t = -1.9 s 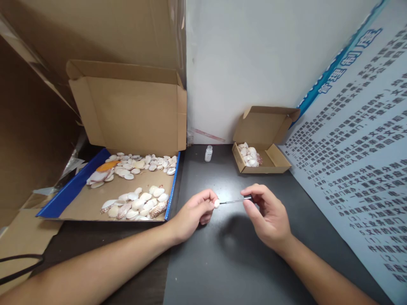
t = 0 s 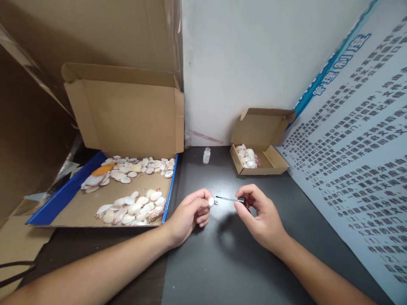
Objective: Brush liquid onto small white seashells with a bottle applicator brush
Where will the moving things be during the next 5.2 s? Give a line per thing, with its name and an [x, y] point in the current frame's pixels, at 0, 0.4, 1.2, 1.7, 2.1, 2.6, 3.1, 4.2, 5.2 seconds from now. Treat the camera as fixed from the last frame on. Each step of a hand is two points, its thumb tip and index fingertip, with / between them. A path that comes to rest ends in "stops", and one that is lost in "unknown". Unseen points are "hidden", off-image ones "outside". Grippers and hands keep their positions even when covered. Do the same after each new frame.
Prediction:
right hand: [236, 204]/[237, 202] [236, 207]/[237, 204] [235, 209]/[235, 206] [236, 209]/[237, 206] [235, 209]/[236, 207] [235, 210]/[236, 208] [236, 209]/[236, 206] [234, 210]/[235, 207] [235, 211]/[237, 210]

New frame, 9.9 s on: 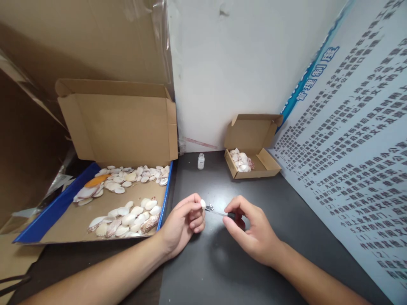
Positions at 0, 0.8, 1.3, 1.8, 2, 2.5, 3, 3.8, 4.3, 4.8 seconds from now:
right hand: [225, 219]/[227, 218] [226, 218]/[228, 217] [225, 218]/[227, 218] [228, 215]/[230, 216] [226, 217]/[226, 217] [227, 216]/[228, 217] [229, 213]/[234, 211] [229, 213]/[233, 211] [228, 212]/[235, 212] [228, 211]/[231, 212]

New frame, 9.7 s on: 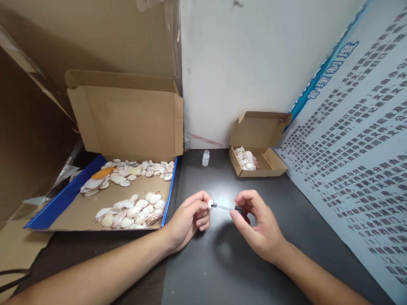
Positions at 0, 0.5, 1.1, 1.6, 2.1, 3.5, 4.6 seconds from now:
small white seashell: [211, 203] [210, 204] [211, 204] [211, 205] [211, 205] [212, 212] [212, 217]
black-capped applicator brush: [230, 209] [231, 208] [229, 211] [233, 209] [230, 211] [231, 217] [234, 219]
left hand: [210, 207]/[207, 207] [211, 207]/[207, 207] [211, 208]/[207, 208] [211, 208]/[207, 208] [210, 208]/[207, 208] [211, 214]/[208, 212] [212, 220]/[208, 219]
right hand: [233, 212]/[236, 206] [232, 212]/[236, 206] [234, 212]/[235, 206] [234, 211]/[236, 206] [234, 211]/[235, 207] [235, 216]/[236, 211] [237, 220]/[239, 218]

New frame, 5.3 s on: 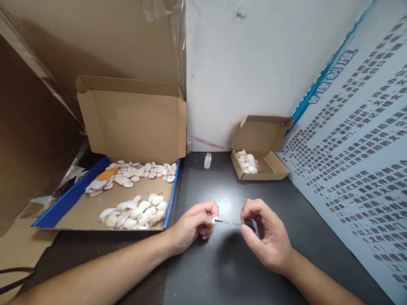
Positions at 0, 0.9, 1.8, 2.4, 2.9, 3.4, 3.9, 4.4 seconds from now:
small white seashell: [214, 220] [213, 209] stops
black-capped applicator brush: [236, 224] [233, 209] [231, 212] [232, 213] [235, 213] [230, 215] [232, 215] [234, 214]
left hand: [215, 223]/[210, 221] [212, 212]/[211, 211] [212, 211]/[207, 211] stops
right hand: [240, 222]/[243, 221] [237, 211]/[240, 209] [236, 214]/[241, 213] [236, 214]/[241, 213] [237, 214]/[243, 215] [235, 217]/[241, 218] [237, 217]/[244, 220] [239, 214]/[244, 216]

